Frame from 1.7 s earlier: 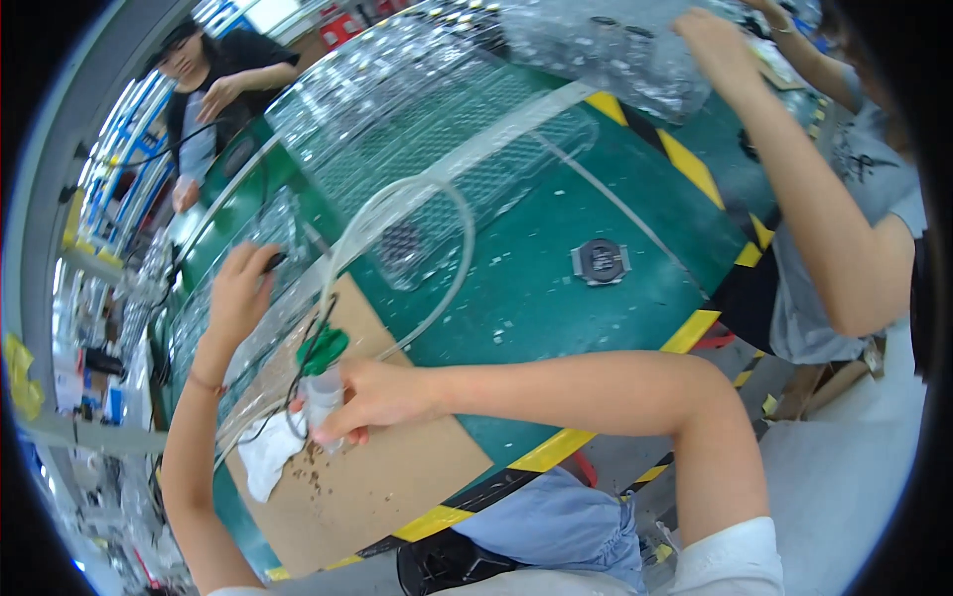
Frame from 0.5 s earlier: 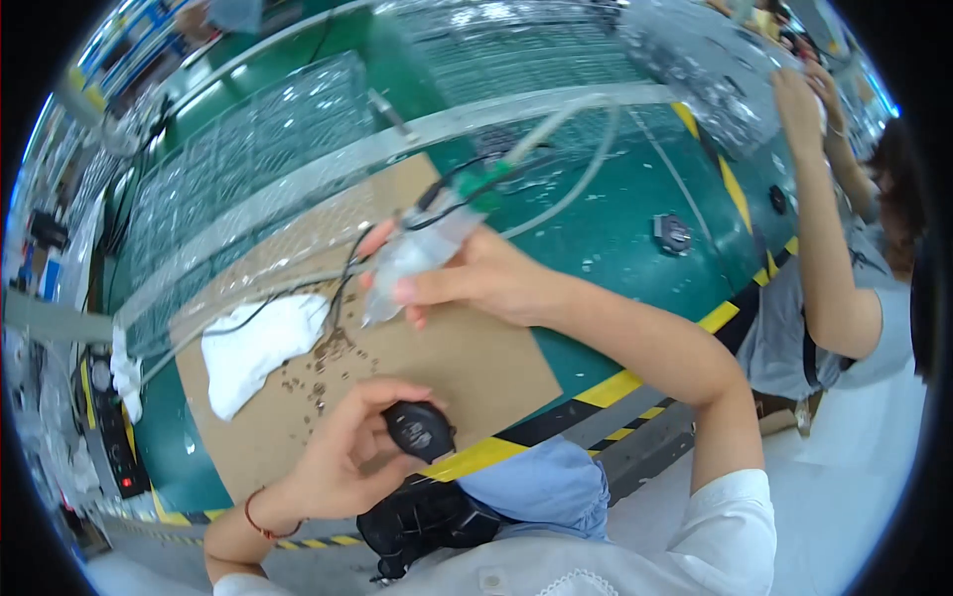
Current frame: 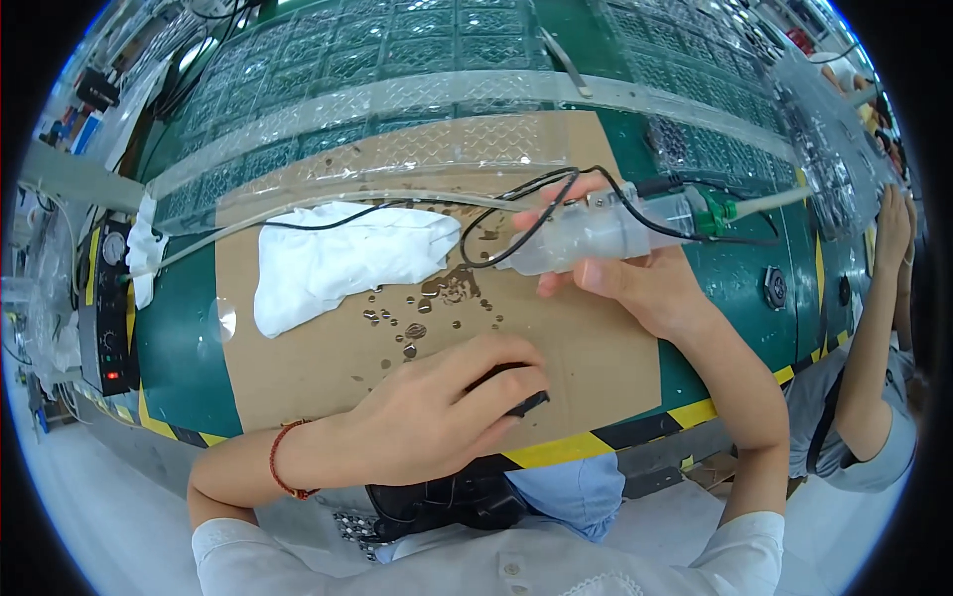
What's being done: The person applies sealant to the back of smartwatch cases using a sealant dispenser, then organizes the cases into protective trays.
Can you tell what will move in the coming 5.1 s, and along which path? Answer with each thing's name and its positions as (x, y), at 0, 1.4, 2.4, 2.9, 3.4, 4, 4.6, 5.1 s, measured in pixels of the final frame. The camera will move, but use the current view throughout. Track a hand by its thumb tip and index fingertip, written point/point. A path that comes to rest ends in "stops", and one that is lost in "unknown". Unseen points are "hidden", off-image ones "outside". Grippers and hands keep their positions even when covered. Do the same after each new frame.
clear syringe sealant dispenser with green cap: (610, 231) (643, 292) (643, 292) (651, 286) (640, 243) (600, 188) (541, 193) (528, 217)
round black smartwatch case: (514, 392) (521, 369) (521, 368) (527, 367) (519, 364) stops
left hand: (508, 425)/(548, 384) (505, 403)/(485, 365) (503, 403)/(490, 364) (508, 402)/(497, 363) (267, 324)/(207, 306) (115, 347)/(80, 337) (115, 342)/(89, 332) (124, 334)/(100, 325)
right hand: (578, 270)/(550, 196) (577, 367)/(583, 261) (569, 365)/(576, 261) (590, 346)/(590, 249) (651, 259)/(617, 202) (614, 204)/(563, 170) (535, 217)/(524, 211) (488, 186)/(466, 227)

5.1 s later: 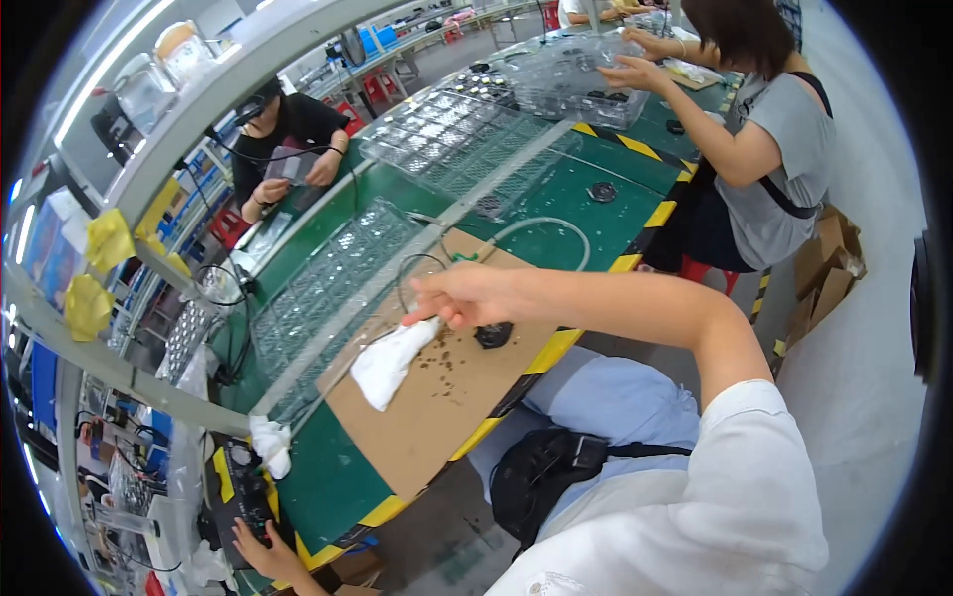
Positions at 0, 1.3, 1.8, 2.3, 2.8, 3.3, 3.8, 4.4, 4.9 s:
left hand: (261, 525)/(237, 520) (224, 505)/(204, 496) (363, 371)/(362, 325) (432, 369)/(430, 338) (322, 287)/(325, 256) (341, 278)/(342, 243) (349, 287)/(346, 243) (356, 293)/(352, 243) (356, 291)/(354, 241)
right hand: (416, 283)/(422, 304) (577, 176)/(538, 138) (715, 253)/(714, 219) (649, 226)/(638, 186) (561, 274)/(530, 240) (616, 271)/(618, 234) (620, 275)/(613, 242) stops

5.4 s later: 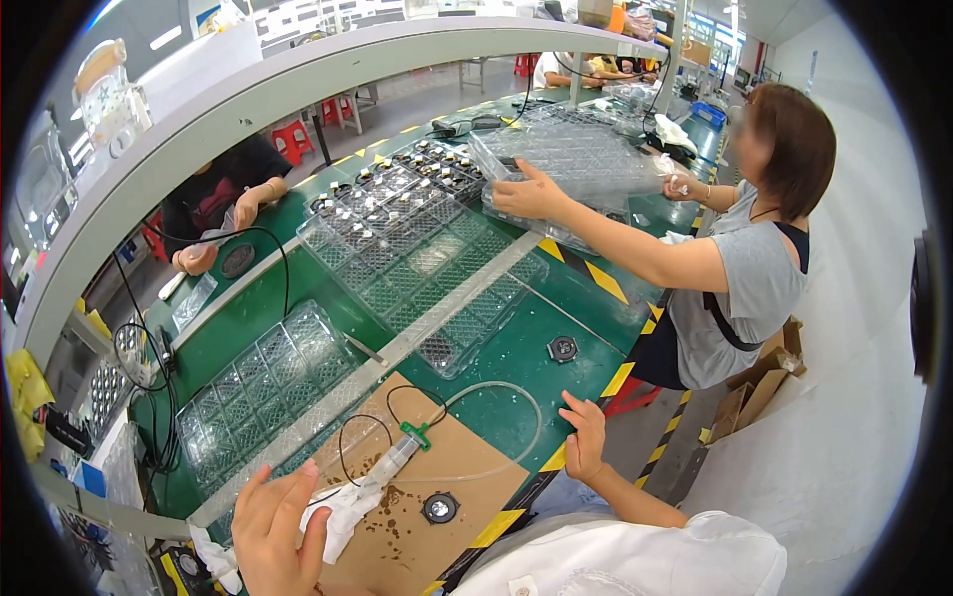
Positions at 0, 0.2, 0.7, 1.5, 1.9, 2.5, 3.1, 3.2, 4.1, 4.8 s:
stack of clear plastic trays with watch cases: (563, 194) (563, 194) (563, 194) (563, 194) (563, 194) (563, 194) (563, 194) (563, 194) (596, 162) (601, 164)
left hand: (323, 518)/(316, 479) (322, 517)/(312, 481) (318, 520)/(311, 483) (310, 524)/(306, 487) (313, 523)/(307, 486) (318, 520)/(311, 484) (323, 522)/(314, 484) (336, 512)/(326, 474) (542, 199)/(534, 226) (549, 197)/(540, 215)
right hand: (573, 434)/(567, 412) (573, 434)/(565, 414) (571, 436)/(560, 419) (571, 438)/(560, 422) (572, 437)/(561, 421) (569, 429)/(562, 413) (592, 232)/(611, 221) (614, 224)/(632, 219) (601, 235)/(611, 232) (593, 233)/(607, 222)

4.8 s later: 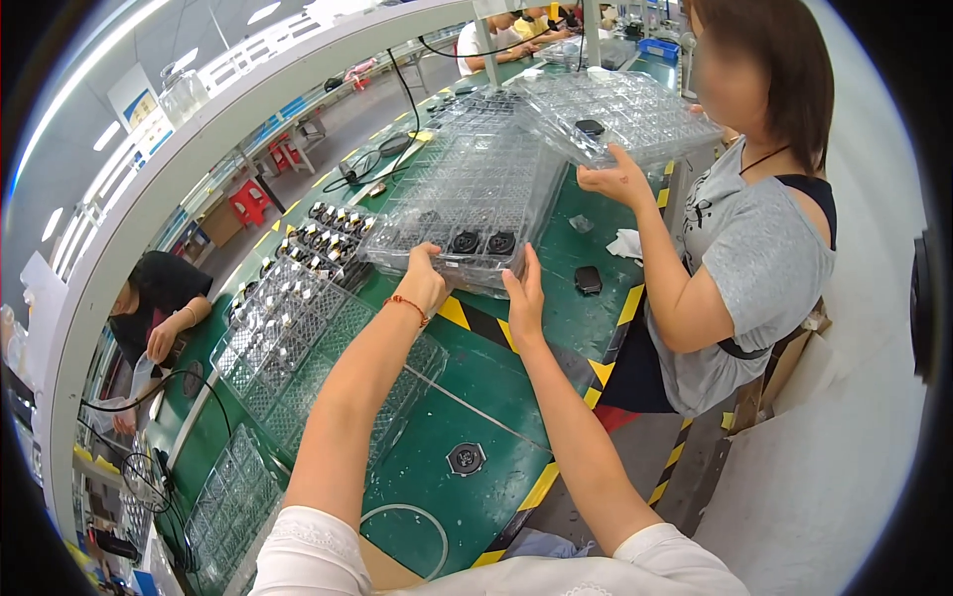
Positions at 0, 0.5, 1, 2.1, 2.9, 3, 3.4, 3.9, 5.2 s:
stack of clear plastic trays with watch cases: (469, 194) (478, 196) (484, 188) (269, 445) outside outside (247, 593) (219, 522) (259, 326)
empty clear plastic tray: (345, 380) (345, 380) (345, 380) (345, 380) (345, 380) (345, 380) (345, 380) (345, 380) (361, 394)
left hand: (441, 241)/(444, 260) (438, 238)/(446, 247) (433, 224)/(436, 233) (202, 527)/(212, 519) outside outside outside outside/(197, 593) (216, 390)/(224, 380)
right hand: (506, 273)/(528, 246) (508, 271)/(531, 245) (537, 262)/(554, 244) (484, 347)/(483, 300) (364, 536)/(334, 536) (336, 552)/(309, 544) (333, 544)/(301, 543) (330, 387)/(307, 391) (410, 332)/(406, 308)

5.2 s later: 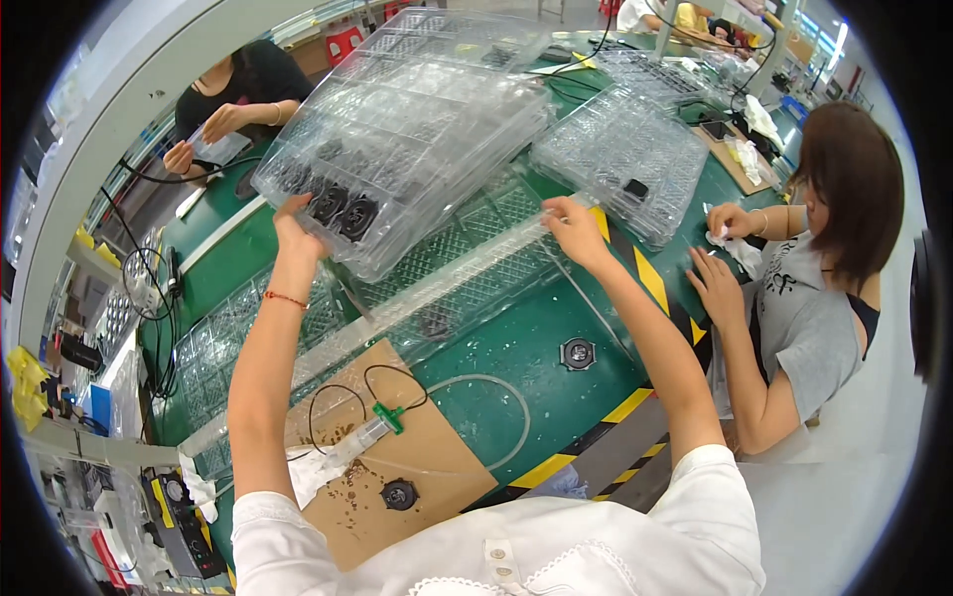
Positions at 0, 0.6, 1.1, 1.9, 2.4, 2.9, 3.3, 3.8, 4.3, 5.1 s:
stack of clear plastic trays with watch cases: (405, 142) (394, 123) (430, 115) (415, 133) (385, 145) (390, 159) stops
empty clear plastic tray: (454, 256) (626, 152) (620, 160) (636, 152) (575, 118) (481, 154) (421, 195) (400, 191) (354, 290) (355, 300)
left hand: (306, 192)/(317, 186) (305, 174)/(316, 167) (349, 167)/(362, 162) (323, 192)/(335, 188) (316, 206)/(333, 206) (247, 336)/(264, 319) outside (297, 549)/(306, 530) (309, 498)/(301, 467) (322, 492)/(308, 471)
right hand: (554, 219)/(557, 197) (696, 209)/(705, 193) (671, 211)/(686, 202) (698, 220)/(712, 205) (679, 212)/(680, 186) (612, 198)/(611, 160) (532, 221)/(545, 186) (491, 217)/(522, 185) (462, 357)/(470, 266) (564, 439)/(578, 395)

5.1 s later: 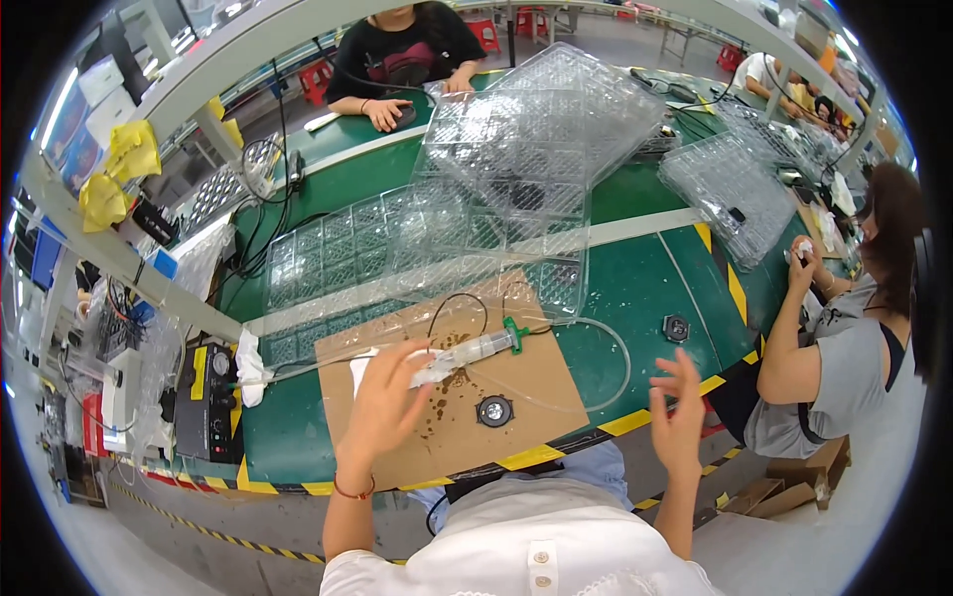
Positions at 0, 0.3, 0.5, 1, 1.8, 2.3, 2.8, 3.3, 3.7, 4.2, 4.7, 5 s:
square black smartwatch case: (551, 279) (551, 279) (551, 279) (551, 279) (551, 279) (551, 279) (575, 269) (724, 287) (729, 295) (729, 295) (729, 295) hidden
left hand: (424, 387)/(423, 357) (427, 400)/(432, 369) (453, 407)/(463, 367) (442, 490)/(458, 420) (399, 410)/(397, 351) (393, 401)/(384, 341) (377, 390)/(366, 339) (380, 383)/(373, 334) (386, 379)/(375, 332) (381, 378)/(370, 331) (378, 375)/(365, 328) (376, 374)/(363, 325)
right hand: (658, 392)/(680, 352) (619, 408)/(629, 369) (630, 399)/(645, 363) (635, 398)/(639, 378) (630, 399)/(623, 393) (584, 310)/(611, 259) (564, 289)/(586, 218) (711, 294)/(757, 268) (735, 297)/(754, 271) (785, 278)/(793, 259) (768, 298)/(767, 273) (667, 262)/(668, 240)

